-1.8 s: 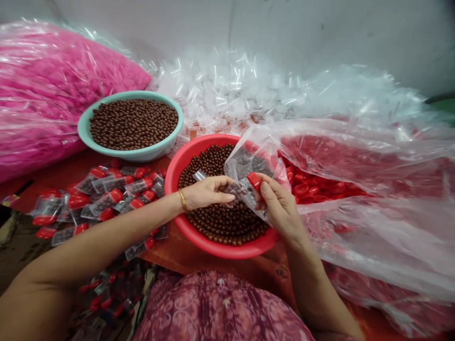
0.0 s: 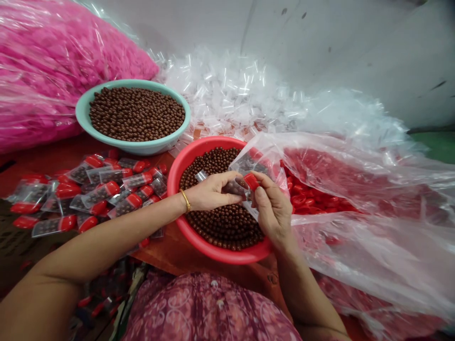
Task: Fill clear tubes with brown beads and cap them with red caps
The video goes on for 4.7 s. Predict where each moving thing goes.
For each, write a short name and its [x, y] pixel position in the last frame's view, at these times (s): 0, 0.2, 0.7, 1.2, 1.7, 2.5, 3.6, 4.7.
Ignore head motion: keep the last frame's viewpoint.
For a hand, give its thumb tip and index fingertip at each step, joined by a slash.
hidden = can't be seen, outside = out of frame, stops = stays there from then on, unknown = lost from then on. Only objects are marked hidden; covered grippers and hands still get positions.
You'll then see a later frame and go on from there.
clear tube of brown beads: [235, 188] [233, 189] [234, 196] [229, 194] [229, 193] [233, 214] hidden hidden
red cap: [251, 181] [248, 183] [243, 193] [240, 192] [237, 190] [242, 214] hidden hidden
left hand: [242, 202]/[248, 190] [243, 202]/[246, 193] [244, 210]/[241, 202] [232, 209]/[234, 202] [232, 210]/[233, 204] [231, 225]/[228, 221] [188, 187]/[187, 187] [235, 214]/[240, 206]
right hand: [256, 190]/[248, 172] [251, 192]/[244, 172] [249, 201]/[240, 181] [242, 201]/[233, 185] [240, 206]/[236, 178] [254, 178]/[230, 163] [295, 200]/[298, 199] [295, 198]/[295, 198]

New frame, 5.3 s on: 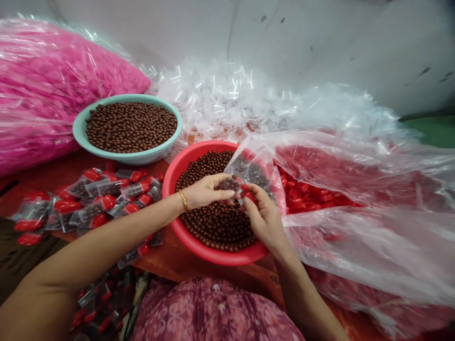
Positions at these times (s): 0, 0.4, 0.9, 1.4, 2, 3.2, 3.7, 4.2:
clear tube of brown beads: [229, 187] [230, 192] [229, 191] [228, 191] [220, 194] [222, 202] hidden hidden
red cap: [247, 192] [245, 175] [242, 171] [236, 180] [230, 196] [228, 202] hidden hidden
red cap: [264, 191] [255, 186] [258, 182] [261, 178] [248, 211] hidden hidden hidden
left hand: [241, 197]/[238, 189] [240, 207]/[237, 199] [239, 206]/[236, 200] [236, 205]/[232, 200] [226, 213]/[226, 205] [228, 212]/[227, 204] unknown
right hand: [247, 196]/[241, 185] [240, 187]/[238, 180] [242, 181]/[238, 180] [243, 178]/[244, 178] [233, 209]/[224, 197] [227, 179]/[218, 160] [299, 183]/[308, 176] [292, 189]/[291, 193]

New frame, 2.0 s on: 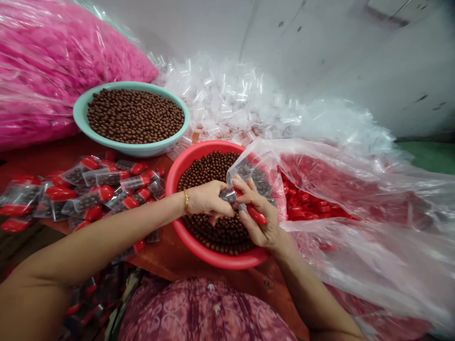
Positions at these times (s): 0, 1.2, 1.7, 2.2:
right hand: [240, 212]/[234, 200] [238, 182]/[228, 161] [302, 191]/[310, 185] [293, 197]/[292, 200]

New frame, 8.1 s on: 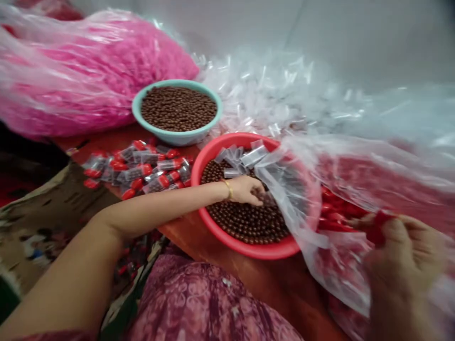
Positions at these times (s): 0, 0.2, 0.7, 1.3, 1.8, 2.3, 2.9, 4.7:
clear tube of brown beads: [266, 198] [263, 190] [257, 181] [259, 189] [256, 195] [261, 208] [221, 188] hidden
red cap: hidden [371, 215] [281, 186] [273, 182] [267, 190] [273, 207] [234, 183] hidden
left hand: [261, 205]/[262, 201] [265, 205]/[265, 193] [267, 198]/[268, 188] [268, 201]/[270, 194] [257, 204]/[255, 200] [261, 219]/[253, 216] [228, 192]/[226, 189] [156, 156]/[150, 149]

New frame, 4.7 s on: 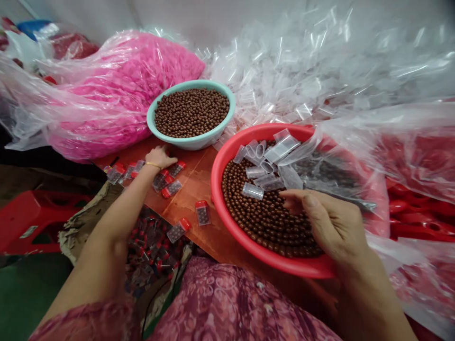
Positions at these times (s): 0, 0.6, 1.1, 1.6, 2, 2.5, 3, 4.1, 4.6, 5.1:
pile of red-capped filled tubes: [153, 176] [148, 254] [157, 253] stops
red cap: hidden hidden hidden hidden hidden hidden hidden hidden [383, 238] [354, 232]
left hand: [175, 164]/[169, 158] [192, 223]/[186, 199] [169, 205]/[166, 190] unknown
right hand: [304, 199]/[280, 199] [303, 202]/[280, 203] [295, 208]/[281, 206] [287, 206]/[277, 203] [281, 214]/[275, 208] [301, 202]/[285, 203] [420, 214]/[431, 208] [411, 214]/[415, 213] [395, 227]/[383, 215] unknown

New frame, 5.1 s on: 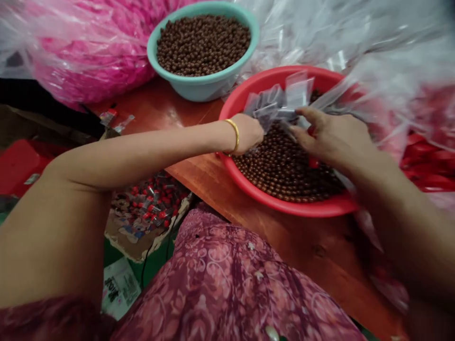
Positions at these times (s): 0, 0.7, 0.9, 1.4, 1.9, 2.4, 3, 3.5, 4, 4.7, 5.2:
clear tube of brown beads: hidden [309, 147] [319, 127] [311, 102] [312, 109] [306, 116] [305, 107] [287, 90] [305, 106] [300, 124] hidden
red cap: [362, 173] [330, 172] [331, 172] [324, 192] [318, 196] [279, 175] [257, 153] [294, 132] [366, 91] [317, 117] [301, 158]
red cap: hidden hidden hidden hidden [329, 186] [302, 180] [264, 164] [303, 140] [376, 96] hidden hidden
left hand: [243, 147]/[250, 150] [298, 155]/[309, 144] [316, 145]/[327, 129] [332, 116]/[320, 110] [323, 125]/[326, 111] [316, 133]/[317, 122] [309, 123]/[313, 113] [291, 98]/[294, 86] [321, 118]/[324, 103] [309, 139]/[304, 137] [291, 168]/[297, 158]

